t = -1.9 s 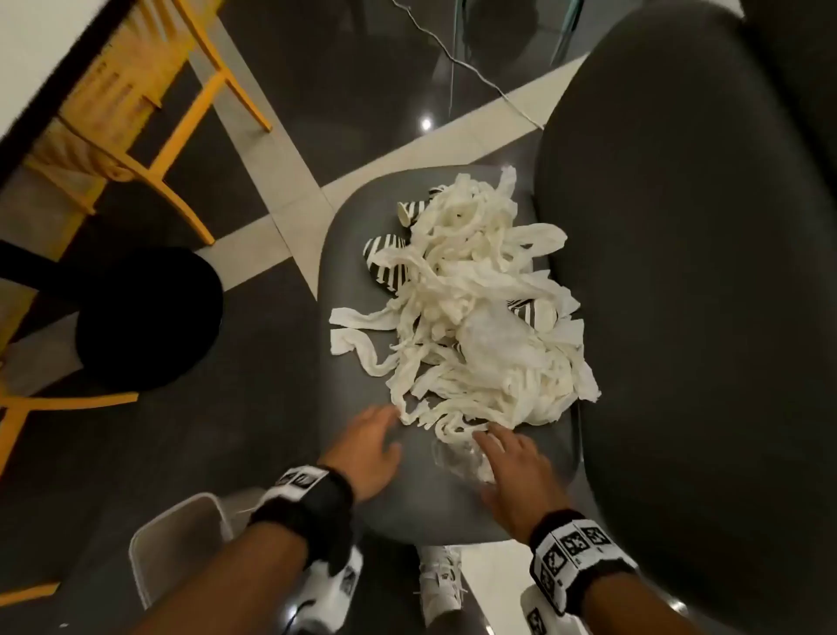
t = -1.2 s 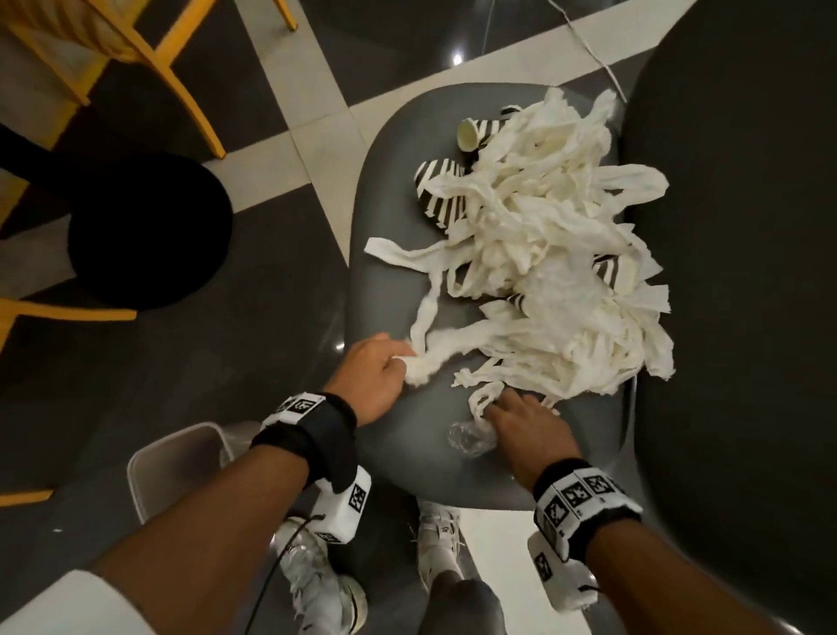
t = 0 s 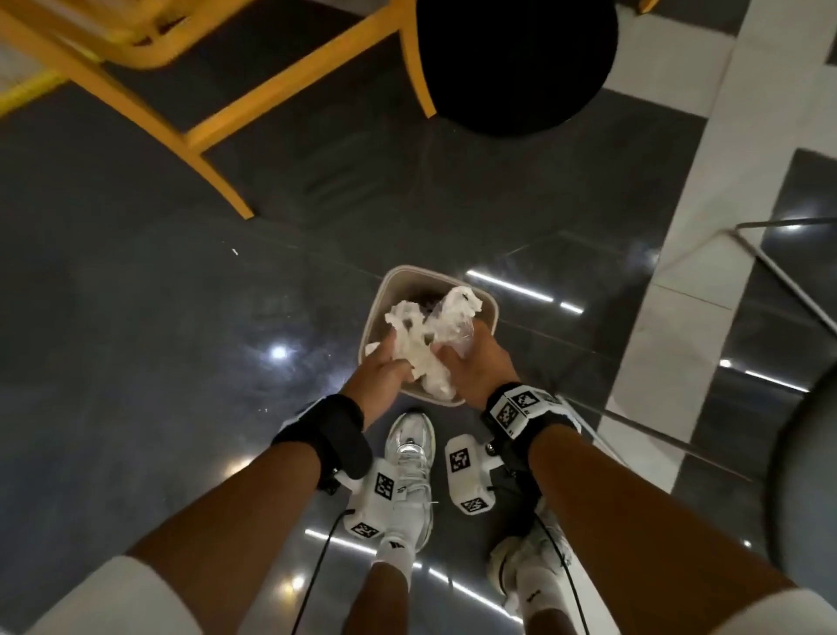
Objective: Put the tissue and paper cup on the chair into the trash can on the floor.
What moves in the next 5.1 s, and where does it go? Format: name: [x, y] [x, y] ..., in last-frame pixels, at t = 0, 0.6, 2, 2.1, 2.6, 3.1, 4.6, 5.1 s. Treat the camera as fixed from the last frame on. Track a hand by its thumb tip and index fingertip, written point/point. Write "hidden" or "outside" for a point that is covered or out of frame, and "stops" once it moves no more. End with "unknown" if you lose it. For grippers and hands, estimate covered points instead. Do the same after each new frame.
white tissue wad: hidden hidden outside outside outside [705, 437] [434, 330] [451, 317]
left hand: [413, 369]/[405, 326] [425, 359]/[424, 332] outside outside outside [804, 454]/[822, 428] [405, 349]/[416, 338] [393, 358]/[397, 336]
right hand: [436, 344]/[458, 321] [471, 361]/[474, 350] outside outside outside [808, 461]/[815, 446] [462, 391]/[462, 389] [454, 345]/[458, 341]

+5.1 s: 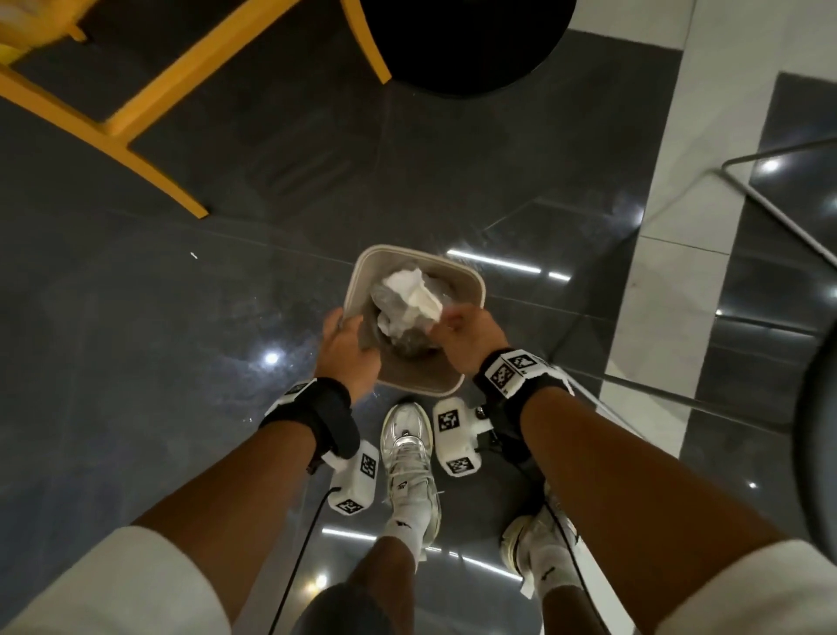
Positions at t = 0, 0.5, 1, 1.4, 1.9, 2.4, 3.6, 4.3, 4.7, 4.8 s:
beige trash can: [413, 318] [413, 318] [413, 318] [413, 318] [413, 318] [413, 318] [413, 318] [441, 319] [429, 297] [440, 288]
tissue bunch with striped cup: hidden hidden hidden hidden hidden outside [456, 312] [444, 307] stops
torn white tissue scraps: hidden hidden hidden hidden hidden hidden [551, 330] [530, 330] [522, 330] [521, 331]
left hand: [368, 349]/[371, 325] [450, 313]/[445, 289] outside outside outside outside [452, 325]/[448, 289] [385, 337]/[372, 315] [366, 310]/[365, 300] [375, 302]/[374, 294]
right hand: [432, 327]/[438, 322] [540, 351]/[531, 353] outside outside outside outside [480, 318]/[495, 302] [514, 316]/[505, 307] [539, 330]/[535, 314] [519, 331]/[518, 315]

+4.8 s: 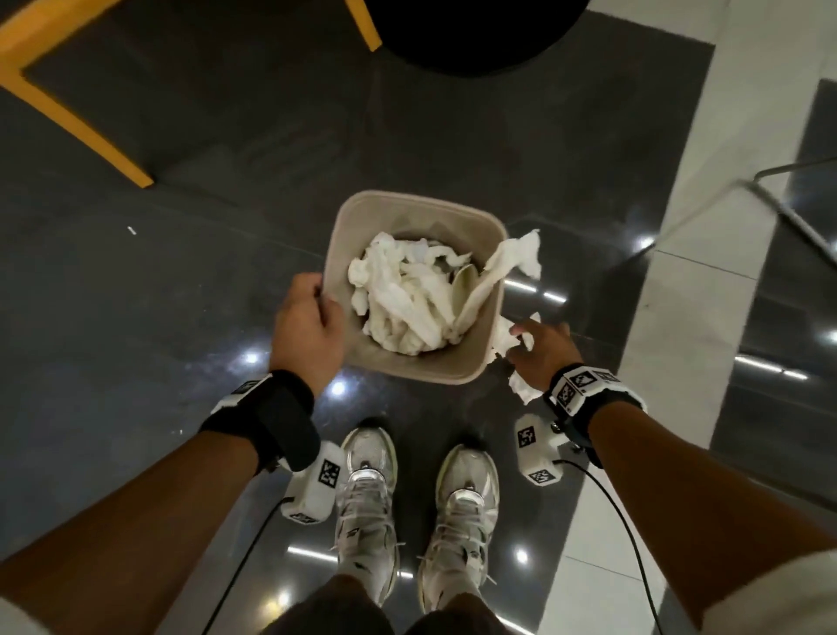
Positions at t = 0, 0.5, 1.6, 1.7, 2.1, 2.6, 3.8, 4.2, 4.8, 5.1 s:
beige trash can: [415, 287] [425, 272] [456, 296] [485, 344] stops
torn white tissue scraps: [514, 351] [499, 362] [436, 280] [426, 334] [512, 335] stops
small white tissue bunch: hidden hidden hidden hidden hidden outside outside outside [457, 322] [479, 351]
left hand: [327, 298]/[328, 287] [340, 276]/[344, 272] [378, 341]/[382, 337] [378, 362]/[388, 359] [400, 363]/[392, 330] outside outside outside [431, 303]/[429, 298] [478, 335]/[461, 330]
right hand: [511, 351]/[512, 332] [498, 346]/[506, 339] [438, 312]/[455, 275] [406, 366]/[425, 335] [508, 350]/[547, 305] outside outside outside [469, 347]/[471, 329] [471, 366]/[486, 306]

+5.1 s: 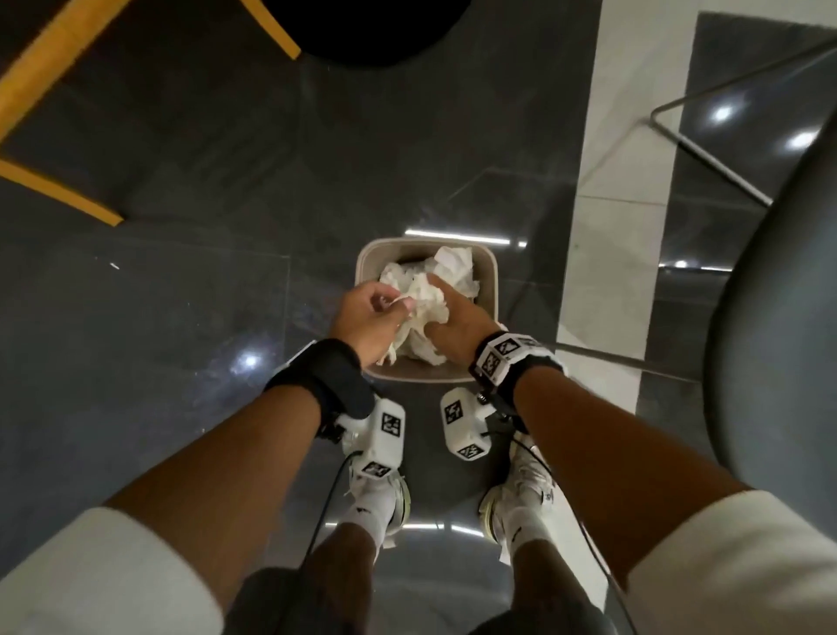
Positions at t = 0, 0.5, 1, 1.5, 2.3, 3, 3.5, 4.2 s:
small white tissue bunch: [417, 312] [442, 299] hidden hidden hidden hidden hidden hidden
bunch of white tissue strips: outside outside outside outside outside [431, 279] [438, 292] hidden
left hand: [414, 300]/[402, 298] [400, 284]/[418, 241] outside outside outside [443, 291]/[404, 254] [425, 329]/[429, 285] outside
right hand: [415, 324]/[421, 275] [490, 311]/[475, 281] outside outside outside [461, 301]/[454, 286] [463, 312]/[461, 301] outside

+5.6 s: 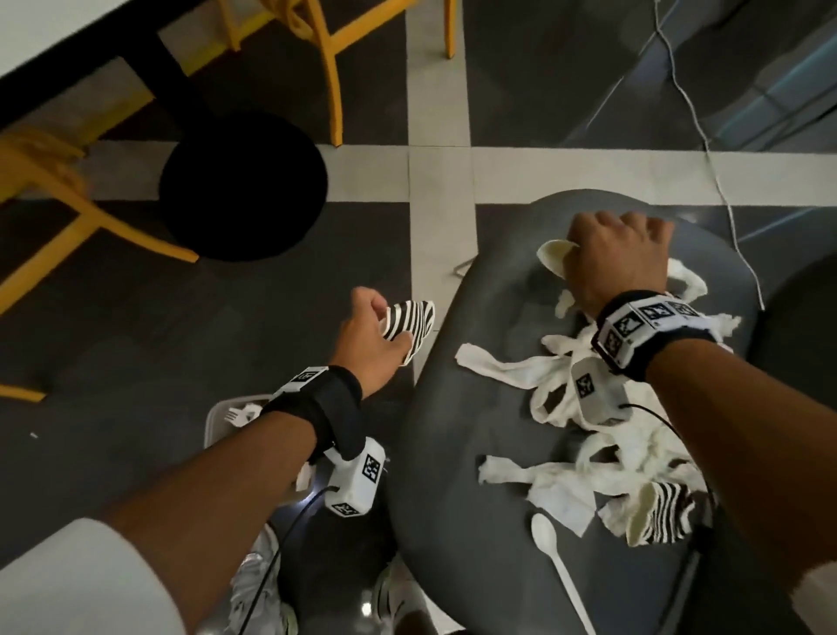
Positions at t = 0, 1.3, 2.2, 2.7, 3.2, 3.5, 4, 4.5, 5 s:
tissue-wrapped striped cup: [671, 300] [671, 300] [645, 304] [561, 328] [372, 388] [252, 444] [270, 428] stops
left hand: [406, 334]/[387, 307] [310, 366]/[321, 361] [600, 334]/[605, 285] [528, 319]/[545, 325] [337, 384]/[365, 362] [215, 446]/[238, 427] [239, 465]/[251, 456] [229, 457]/[243, 432] [480, 473]/[491, 428]
right hand: [584, 252]/[585, 245] [381, 386]/[373, 386] [672, 355]/[688, 327] [584, 346]/[577, 307] [367, 380]/[373, 363] [254, 441]/[251, 426] [278, 454]/[291, 440] [274, 462]/[284, 432] [513, 482]/[500, 470]

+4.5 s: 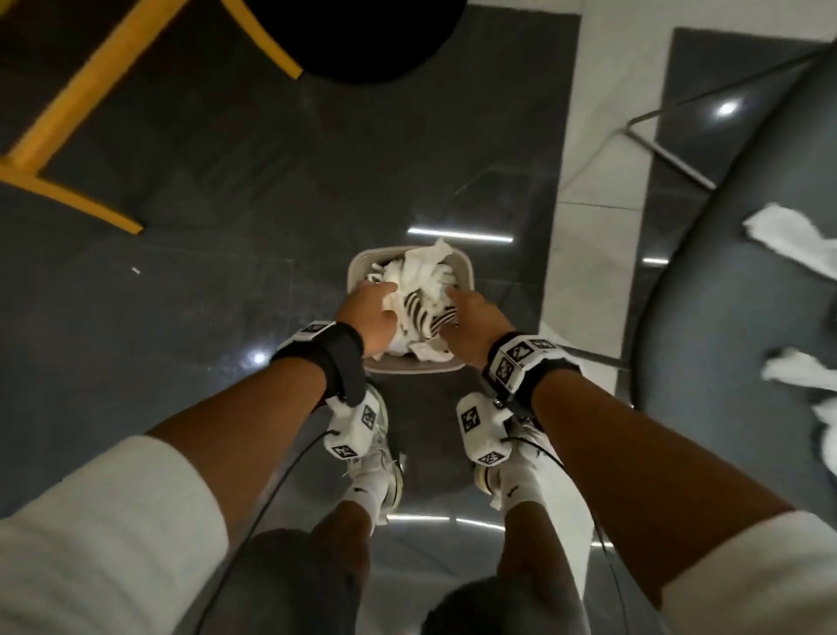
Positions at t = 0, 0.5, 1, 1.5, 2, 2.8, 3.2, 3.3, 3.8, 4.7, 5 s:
striped paper cup: outside outside outside outside outside [771, 335] hidden hidden hidden hidden hidden
large white tissue bunch: outside outside outside outside outside [798, 333] [719, 335] [631, 327] [417, 272] [438, 295] hidden
left hand: [388, 313]/[395, 288] [827, 361]/[834, 305] outside outside outside [757, 320]/[793, 316] [735, 311]/[739, 297] [644, 306]/[650, 304] [414, 310]/[408, 289] [424, 307]/[411, 286] [634, 220]/[635, 211]
right hand: [443, 323]/[445, 293] outside outside outside outside outside [761, 324]/[750, 309] [661, 319]/[647, 279] [419, 309]/[422, 279] [528, 271]/[511, 257] [751, 250]/[720, 239]

